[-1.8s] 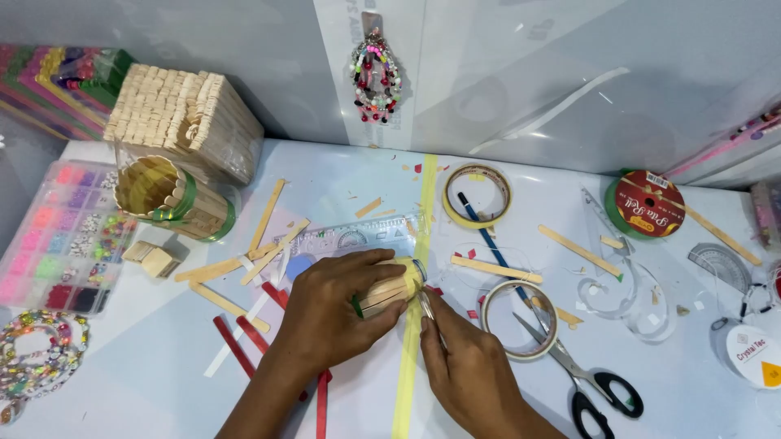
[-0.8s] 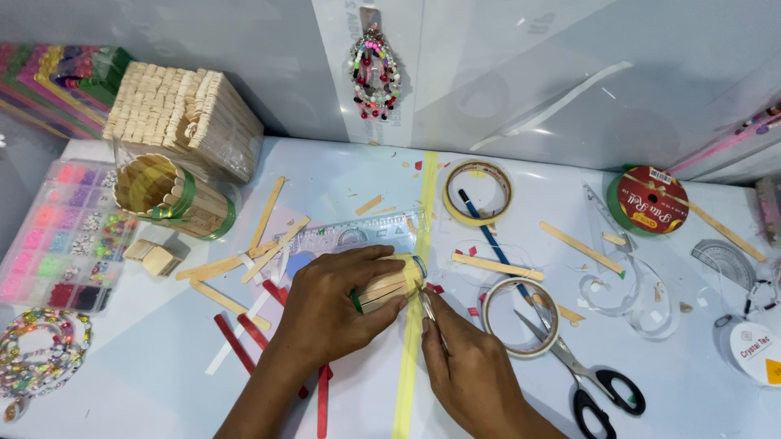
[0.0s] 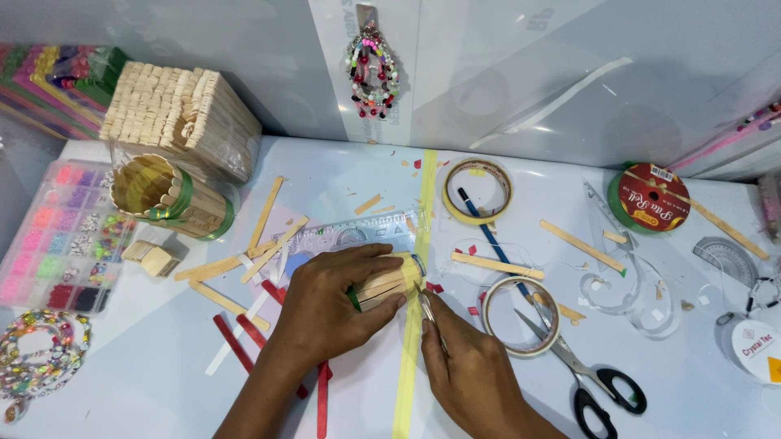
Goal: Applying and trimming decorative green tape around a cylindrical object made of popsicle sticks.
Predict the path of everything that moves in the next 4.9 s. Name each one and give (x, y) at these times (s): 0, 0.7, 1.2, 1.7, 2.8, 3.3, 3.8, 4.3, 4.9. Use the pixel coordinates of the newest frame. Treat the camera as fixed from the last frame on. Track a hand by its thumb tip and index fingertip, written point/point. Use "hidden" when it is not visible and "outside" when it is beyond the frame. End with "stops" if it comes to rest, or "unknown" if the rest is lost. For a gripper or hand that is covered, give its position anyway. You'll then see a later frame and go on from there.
popsicle-stick-covered bottle with blue neck: (383, 282) (378, 279) (366, 268) (367, 267) (367, 267) (364, 271) (369, 273) stops
craft knife with yellow end: (427, 307) (425, 300) (411, 285) (412, 288) (413, 294) (414, 284) stops
left hand: (404, 299)/(400, 261) (397, 311)/(394, 252) (383, 284)/(381, 249) (384, 283)/(381, 248) (385, 285)/(382, 247) (378, 298)/(377, 243) (382, 292)/(381, 246) stops
right hand: (426, 330)/(428, 287) (422, 319)/(421, 278) (411, 298)/(400, 271) (412, 304)/(409, 269) (412, 311)/(411, 277) (415, 300)/(408, 293) (418, 293)/(420, 305) (421, 295)/(425, 309) (421, 300)/(421, 308)

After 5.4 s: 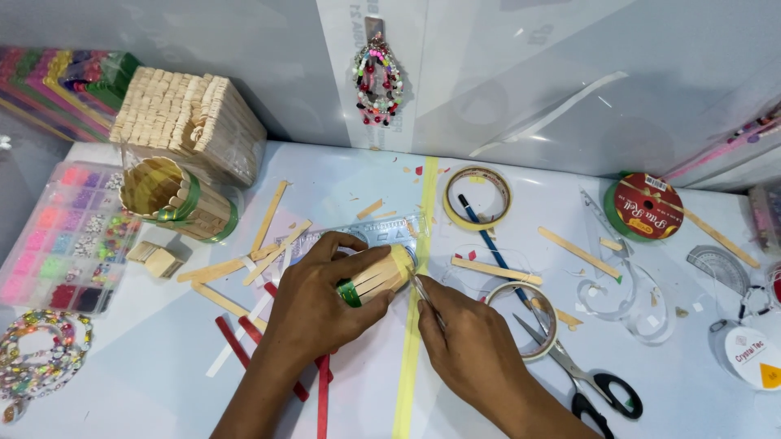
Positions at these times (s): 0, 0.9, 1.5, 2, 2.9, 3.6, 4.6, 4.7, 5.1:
left hand: (387, 296)/(387, 250) (387, 298)/(387, 251) (384, 294)/(386, 248) (386, 290)/(380, 239) (390, 272)/(369, 234) (388, 270)/(367, 232) (380, 294)/(362, 236) (380, 298)/(363, 244) (382, 291)/(379, 241)
right hand: (424, 308)/(414, 282) (424, 309)/(415, 278) (420, 309)/(419, 273) (423, 310)/(415, 273) (416, 293)/(407, 283) (416, 302)/(408, 269) (416, 302)/(410, 270) (418, 298)/(411, 290) (418, 294)/(422, 305)

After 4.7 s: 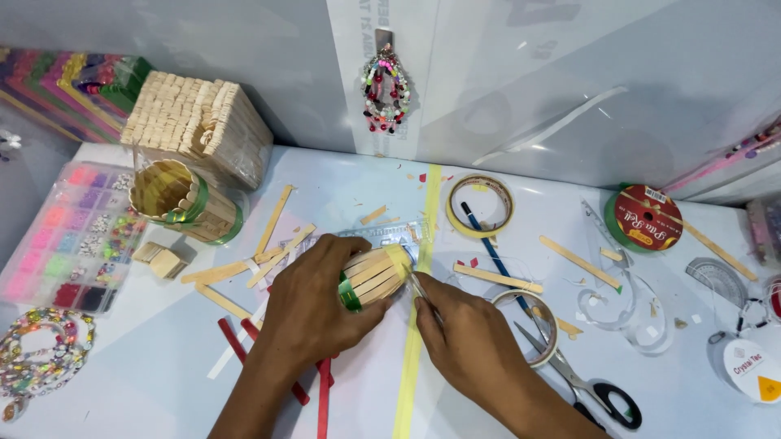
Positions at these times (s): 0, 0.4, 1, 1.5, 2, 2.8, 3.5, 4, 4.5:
left hand: (384, 303)/(368, 249) (385, 296)/(384, 246) (384, 298)/(383, 246) (384, 296)/(382, 245) (386, 295)/(382, 244) (386, 295)/(383, 244) (387, 294)/(383, 245) (386, 290)/(373, 247) (389, 286)/(388, 255)
right hand: (421, 303)/(414, 295) (422, 299)/(425, 310) (423, 302)/(418, 304) (424, 307)/(420, 308) (423, 309)/(415, 278) (423, 313)/(416, 278) (423, 314)/(418, 279) (422, 309)/(410, 279) (416, 302)/(400, 278)

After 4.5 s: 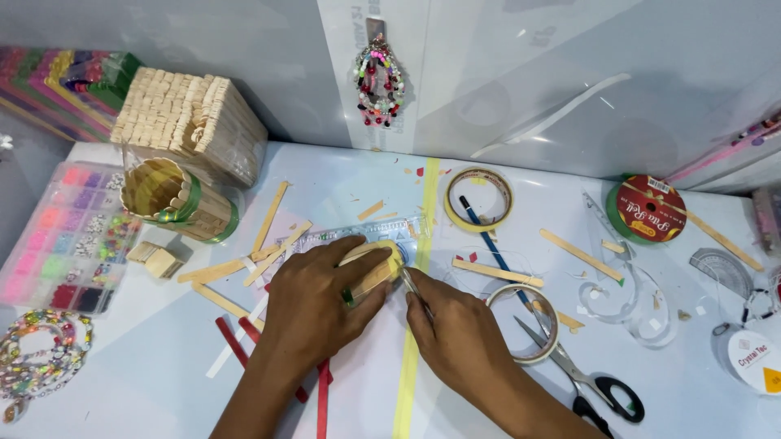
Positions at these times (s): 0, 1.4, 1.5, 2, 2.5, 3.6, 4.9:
right hand: (414, 299)/(398, 274) (415, 303)/(419, 310) (415, 303)/(419, 310) (415, 306)/(416, 311) (414, 307)/(409, 300) (415, 312)/(404, 288) (414, 315)/(408, 280)

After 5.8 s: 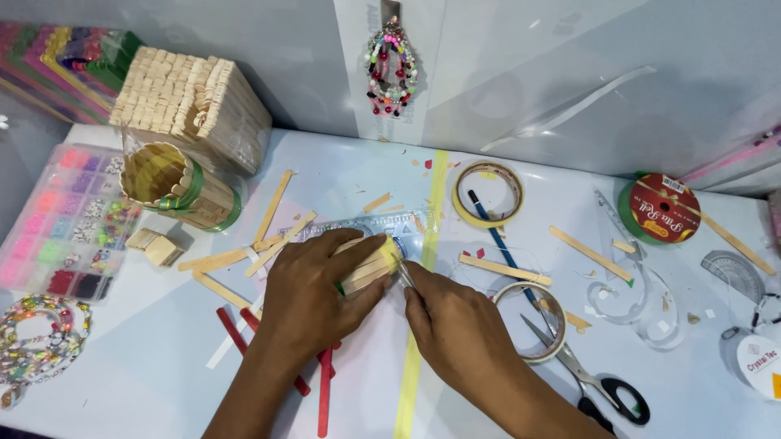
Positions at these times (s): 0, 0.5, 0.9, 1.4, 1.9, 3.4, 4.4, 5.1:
popsicle-stick-covered bottle with blue neck: (365, 265) (365, 265) (365, 264) (364, 266) (365, 267) (353, 276) (362, 294) (360, 286)
craft knife with yellow end: (406, 277) (407, 279) (407, 281) (409, 281) (412, 285) (413, 294) (421, 256) (426, 258)
left hand: (387, 277)/(382, 237) (387, 278)/(382, 238) (384, 276)/(381, 238) (387, 279)/(378, 240) (389, 278)/(380, 240) (355, 272)/(355, 226) (342, 263)/(373, 238) (360, 281)/(374, 226)
right hand: (412, 294)/(401, 274) (412, 298)/(402, 264) (412, 300)/(405, 280) (415, 299)/(405, 285) (417, 304)/(406, 290) (413, 319)/(405, 270) (424, 279)/(409, 250) (432, 278)/(414, 237)

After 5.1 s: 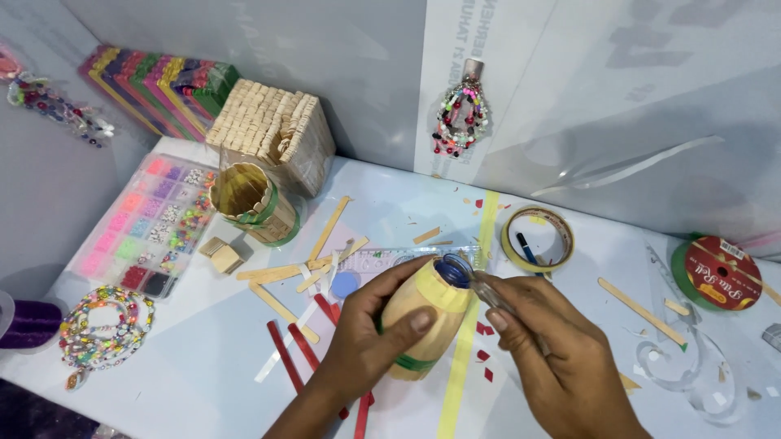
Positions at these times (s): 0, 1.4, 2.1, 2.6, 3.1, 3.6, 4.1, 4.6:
popsicle-stick-covered bottle with blue neck: (423, 317) (420, 317) (421, 319) (422, 326) (416, 335) (414, 337) stops
craft knife with yellow end: (491, 298) (509, 319) (513, 323) (511, 325) (512, 343) (514, 350) (516, 351) (521, 349)
left hand: (429, 313)/(437, 260) (463, 342)/(432, 279) (463, 345)/(432, 280) (443, 334)/(441, 284) (434, 347)/(432, 292) (436, 352)/(427, 295) (439, 354)/(427, 298) (444, 359)/(423, 298)
right hand: (497, 318)/(479, 276) (500, 323)/(467, 298) (496, 325)/(469, 300) (499, 327)/(464, 297) (496, 341)/(457, 310) (459, 382)/(457, 313) (464, 380)/(459, 317) (495, 346)/(465, 313)

